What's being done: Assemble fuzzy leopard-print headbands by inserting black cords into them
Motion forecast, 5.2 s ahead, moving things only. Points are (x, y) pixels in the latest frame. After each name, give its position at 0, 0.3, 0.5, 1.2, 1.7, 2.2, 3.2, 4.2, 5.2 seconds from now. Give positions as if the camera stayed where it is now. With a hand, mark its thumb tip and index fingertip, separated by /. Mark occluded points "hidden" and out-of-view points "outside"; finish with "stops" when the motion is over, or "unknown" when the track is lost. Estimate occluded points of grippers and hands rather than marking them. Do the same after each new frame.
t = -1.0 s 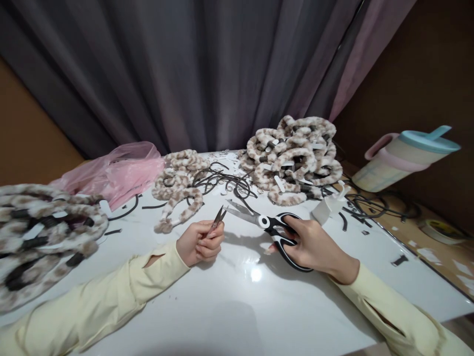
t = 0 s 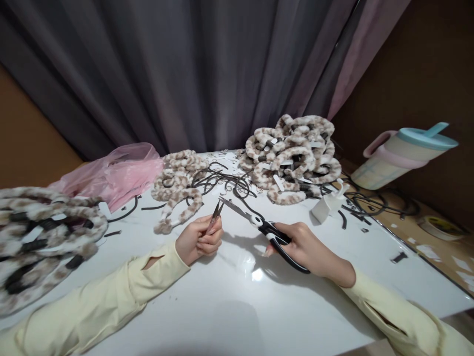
large black-and-white scissors: (267, 228) (267, 230) (268, 231) (268, 229) (293, 201) (290, 231) (311, 260) (310, 266) (323, 264)
small pink thread snips: (215, 216) (215, 212) (216, 209) (218, 203) (215, 225) (216, 219) (231, 233) (236, 244) (234, 243)
left hand: (221, 225)/(210, 231) (219, 208)/(212, 227) (217, 207)/(209, 224) (214, 212)/(212, 216) (222, 217)/(213, 232) (218, 211)/(214, 229) (226, 240)/(236, 225) (233, 250)/(238, 234) (231, 248)/(232, 243)
right hand: (269, 240)/(271, 251) (267, 246)/(274, 254) (263, 245)/(277, 255) (261, 240)/(282, 253) (284, 210)/(291, 229) (283, 245)/(295, 247) (310, 281)/(336, 286) (319, 282)/(336, 288) (331, 275)/(347, 286)

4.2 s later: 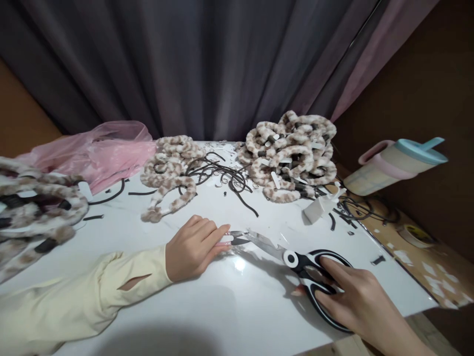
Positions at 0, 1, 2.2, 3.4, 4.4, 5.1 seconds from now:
large black-and-white scissors: (299, 264) (312, 263) (294, 263) (284, 294) (280, 246) (279, 260)
small pink thread snips: (230, 238) (227, 237) (224, 243) (215, 220) (216, 231) (210, 235)
left hand: (226, 244)/(233, 228) (224, 242)/(225, 236) (225, 251)/(222, 248) (219, 210)/(205, 227) (218, 217)/(204, 248) (216, 213)/(195, 255)
right hand: (307, 279)/(323, 286) (318, 274)/(332, 285) (292, 278)/(321, 288) (289, 315)/(317, 325) (276, 261)/(301, 273) (272, 280)/(300, 288)

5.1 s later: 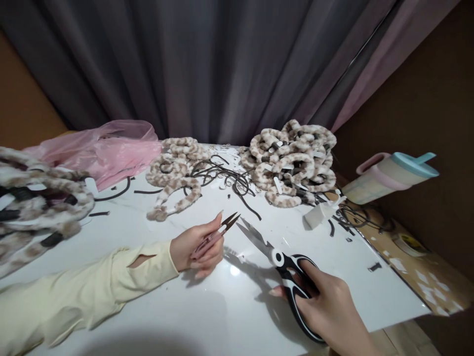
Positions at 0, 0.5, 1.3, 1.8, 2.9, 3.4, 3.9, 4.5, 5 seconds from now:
large black-and-white scissors: (282, 263) (283, 254) (282, 259) (287, 249) (279, 304) (469, 309) (435, 260) (418, 252) (418, 252)
small pink thread snips: (217, 235) (213, 232) (211, 238) (212, 243) (204, 214) (207, 219) (234, 229) (260, 237) (291, 221)
left hand: (223, 214)/(203, 254) (226, 220)/(205, 243) (225, 240)/(201, 247) (226, 241)/(200, 252) (212, 211)/(194, 226) (216, 210)/(200, 229) (243, 241)/(225, 255) (218, 257)/(223, 240) (174, 198)/(167, 209)
right hand: (275, 282)/(303, 290) (279, 271)/(303, 283) (279, 271)/(300, 280) (285, 262)/(304, 273) (293, 328)/(305, 339) outside (422, 265)/(423, 279) (257, 241)/(247, 244) (302, 227)/(293, 230)

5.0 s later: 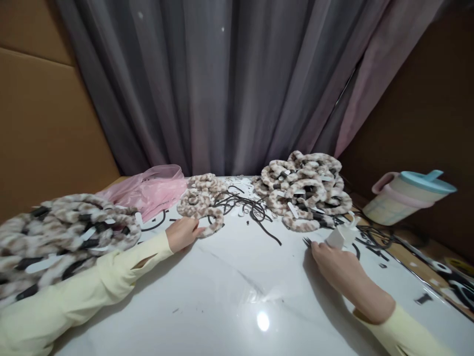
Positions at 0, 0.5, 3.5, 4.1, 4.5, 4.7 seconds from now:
small pink thread snips: (311, 246) (315, 258) stops
fuzzy leopard-print headband: (208, 222) (190, 246) (199, 261) (196, 195) (218, 178) (224, 254)
black cord: (267, 231) (267, 231) (255, 234) (286, 183) (301, 235) (288, 251)
left hand: (202, 227)/(196, 237) (188, 216)/(188, 207) (204, 248)/(201, 238) (203, 176)/(203, 177) (223, 170)/(217, 172) (235, 260)/(237, 260)
right hand: (324, 253)/(316, 256) (296, 221)/(281, 216) (254, 228)/(255, 235) (305, 142)/(303, 142) (293, 186)/(291, 187) (283, 211)/(280, 223)

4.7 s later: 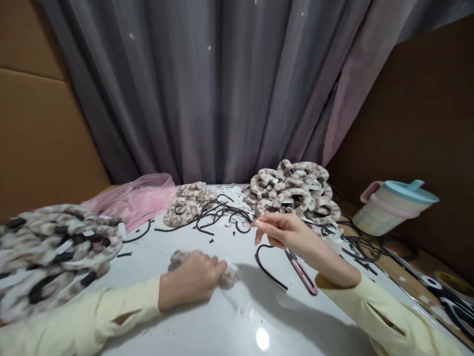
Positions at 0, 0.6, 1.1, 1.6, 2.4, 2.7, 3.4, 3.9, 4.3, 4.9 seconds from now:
fuzzy leopard-print headband: (204, 267) (205, 263) (209, 265) (203, 269) (204, 269) (205, 267) (211, 267) (214, 268) (211, 266) (216, 270)
black cord: (261, 265) (264, 279) (251, 281) (234, 276) (234, 277) (235, 274) (236, 277) (238, 281) (239, 281) (238, 293)
left hand: (215, 274)/(218, 274) (220, 279)/(220, 268) (226, 271)/(218, 270) (229, 286)/(228, 279) (236, 281)/(230, 282) (231, 277)/(226, 279) (229, 290)/(230, 290) (229, 298)/(229, 303) (230, 294)/(231, 298) (231, 303)/(243, 293)
right hand: (256, 223)/(255, 235) (270, 247)/(258, 245) (251, 284)/(250, 289) (243, 277)/(232, 283) (242, 279)/(238, 295) (240, 277)/(228, 273) (244, 277)/(237, 276) (248, 277)/(237, 286) (257, 271)/(251, 285) (243, 275)/(236, 283)

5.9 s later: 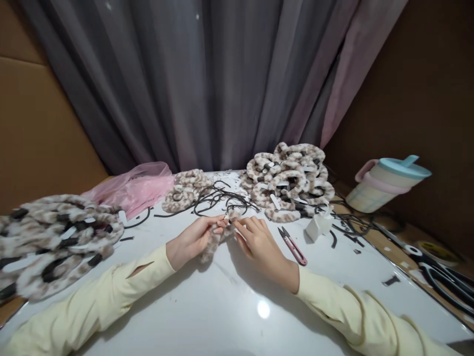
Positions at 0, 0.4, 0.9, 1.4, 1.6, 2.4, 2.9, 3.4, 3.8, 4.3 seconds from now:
fuzzy leopard-print headband: (217, 239) (231, 232) (241, 221) (245, 234) (245, 236) (255, 244) (260, 243) (254, 241) (253, 235) (247, 233)
black cord: (229, 223) (241, 222) (247, 229) (249, 243) (251, 243) (256, 241) (257, 238) (252, 233) (252, 228) (246, 225)
left hand: (231, 218)/(223, 221) (243, 214)/(242, 218) (241, 224)/(247, 222) (241, 231)/(242, 240) (243, 236)/(241, 246) (244, 244)/(255, 234) (245, 244)/(256, 243) (242, 242)/(247, 246) (246, 238)/(247, 239) (243, 228)/(242, 234)
right hand: (238, 233)/(231, 228) (241, 221)/(242, 232) (247, 219)/(251, 229) (256, 232)/(261, 238) (264, 233)/(255, 236) (255, 230)/(257, 238) (259, 222)/(255, 220) (254, 243)/(251, 239) (254, 236)/(254, 235) (249, 234)/(250, 232)

